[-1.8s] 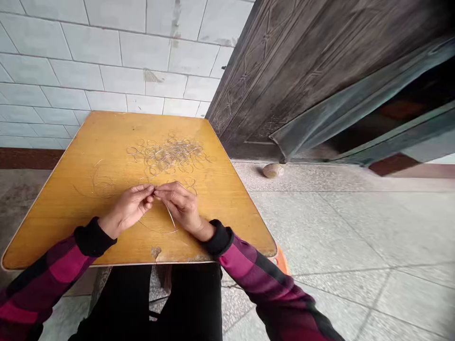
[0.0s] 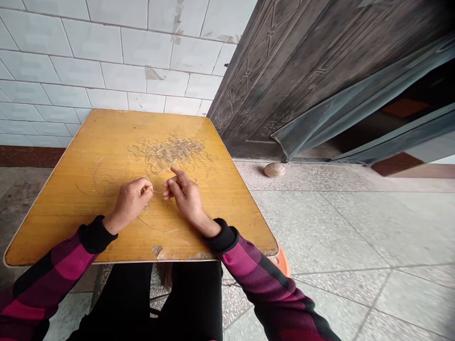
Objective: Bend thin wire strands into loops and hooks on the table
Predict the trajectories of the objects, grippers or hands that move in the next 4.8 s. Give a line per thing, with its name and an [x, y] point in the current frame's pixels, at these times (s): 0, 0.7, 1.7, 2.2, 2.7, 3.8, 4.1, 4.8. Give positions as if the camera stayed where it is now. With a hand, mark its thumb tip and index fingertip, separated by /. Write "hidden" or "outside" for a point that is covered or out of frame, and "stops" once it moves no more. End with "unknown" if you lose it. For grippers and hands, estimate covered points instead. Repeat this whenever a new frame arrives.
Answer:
left hand: [149, 188]/[150, 193] [150, 191]/[152, 195] [153, 192]/[159, 189] [153, 193]/[156, 199] [154, 188]/[153, 194] [158, 191]/[155, 195] stops
right hand: [169, 180]/[167, 168] [165, 186]/[162, 173] [165, 192]/[159, 194] [163, 194]/[160, 198] [165, 186]/[161, 189] [165, 190]/[158, 189] [166, 190]/[159, 187] [164, 185]/[161, 185]

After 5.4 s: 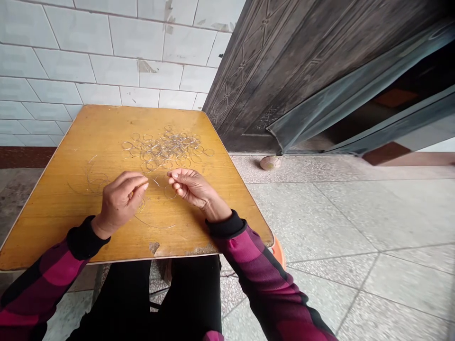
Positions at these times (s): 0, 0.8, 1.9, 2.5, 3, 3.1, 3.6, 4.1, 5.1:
thin metal wire strand: [156, 183] [157, 181] [154, 180] [153, 187] [151, 190] [151, 191] [149, 192] [162, 199] [146, 178]
left hand: [146, 186]/[151, 183] [151, 182]/[149, 187] [150, 182]/[150, 182] [151, 183]/[151, 184] [151, 184]/[149, 188] [151, 183]/[148, 189] [149, 184]/[147, 189] [157, 204]/[157, 209] [146, 180]/[144, 183]
right hand: [169, 175]/[169, 175] [169, 170]/[166, 171] [159, 184]/[160, 187] [157, 184]/[160, 188] [157, 187]/[156, 189] [157, 189]/[155, 190] [154, 185]/[154, 191] [157, 185]/[160, 192] [147, 199]/[151, 186]

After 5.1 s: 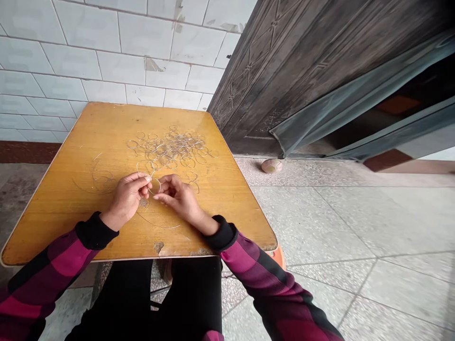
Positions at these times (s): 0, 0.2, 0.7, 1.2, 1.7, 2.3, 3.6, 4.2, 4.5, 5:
thin metal wire strand: [152, 177] [151, 177] [153, 178] [154, 180] [154, 181] [154, 179] [153, 180] [153, 179] [154, 178] [189, 166]
left hand: [153, 179]/[150, 183] [154, 180]/[150, 184] [155, 182]/[151, 187] [155, 183]/[151, 189] [155, 184]/[152, 189] [156, 179]/[153, 185] [143, 180]/[148, 179] [144, 179]/[147, 180] [144, 179]/[150, 173] [138, 174]/[142, 165]
right hand: [153, 198]/[157, 186] [155, 198]/[156, 198] [152, 201]/[156, 199] [153, 200]/[160, 201] [153, 201]/[161, 200] [157, 198]/[160, 197] [156, 200]/[159, 198] [156, 199]/[159, 197] [156, 198]/[160, 196] [191, 182]/[191, 182]

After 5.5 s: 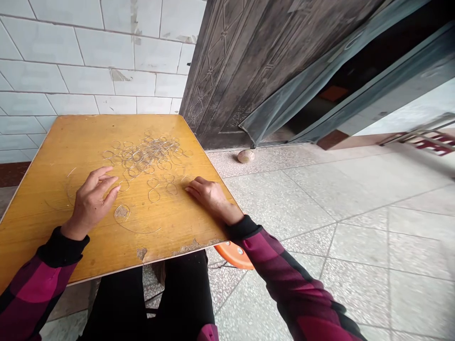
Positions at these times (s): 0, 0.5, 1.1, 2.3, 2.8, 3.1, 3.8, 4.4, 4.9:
thin metal wire strand: [135, 232] [135, 232] [127, 231] [120, 222] [121, 215] [129, 201] [129, 187] [118, 181] [118, 189]
left hand: [116, 188]/[120, 180] [113, 186]/[116, 179] [118, 194]/[119, 192] [108, 215]/[117, 219] [108, 214]/[116, 219] [120, 211]/[125, 213] [120, 188]/[121, 192] [110, 179]/[111, 182] [116, 183]/[115, 185]
right hand: [188, 188]/[190, 190] [181, 199]/[180, 197] [137, 229]/[138, 236] [127, 233]/[128, 224] [132, 228]/[131, 226] [145, 206]/[144, 206] [139, 183]/[142, 184] [130, 184]/[132, 183] [125, 186]/[127, 189]

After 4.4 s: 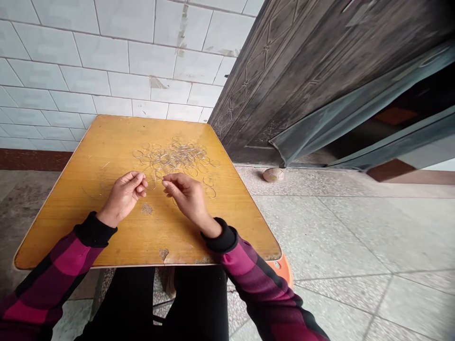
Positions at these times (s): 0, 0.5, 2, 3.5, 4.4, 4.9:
thin metal wire strand: [155, 178] [154, 185] [155, 189] [171, 195] [160, 205] [149, 209]
left hand: [147, 176]/[144, 179] [151, 180]/[148, 182] [149, 188]/[156, 188] [159, 193]/[160, 196] [152, 184]/[147, 184] [142, 179]/[139, 179]
right hand: [163, 183]/[163, 183] [160, 184]/[158, 187] [156, 191]/[154, 193] [161, 188]/[155, 186] [154, 198]/[147, 192] [147, 213]/[141, 210]

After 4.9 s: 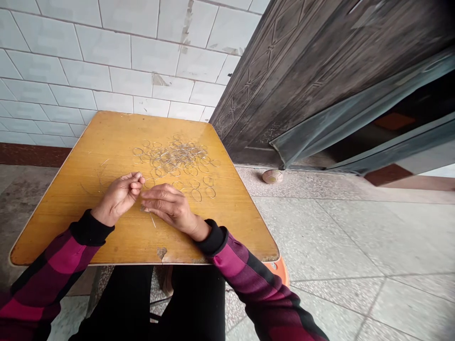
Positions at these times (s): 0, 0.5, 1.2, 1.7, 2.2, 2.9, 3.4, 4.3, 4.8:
thin metal wire strand: [147, 207] [155, 183] [154, 183] [154, 187] [154, 188] [158, 200] [161, 201] [161, 196] [160, 193]
left hand: [141, 177]/[139, 177] [151, 180]/[150, 185] [151, 187]/[154, 194] [150, 192]/[149, 202] [146, 192]/[148, 200] [154, 194]/[157, 197] [156, 201]/[158, 204] [161, 202]/[156, 209] [160, 199]/[154, 207]
right hand: [146, 211]/[139, 208] [166, 179]/[158, 175] [163, 196]/[155, 185] [163, 198]/[155, 194] [162, 195]/[153, 195] [168, 192]/[160, 195] [168, 194]/[164, 198] [162, 192]/[160, 189] [160, 194]/[159, 188]

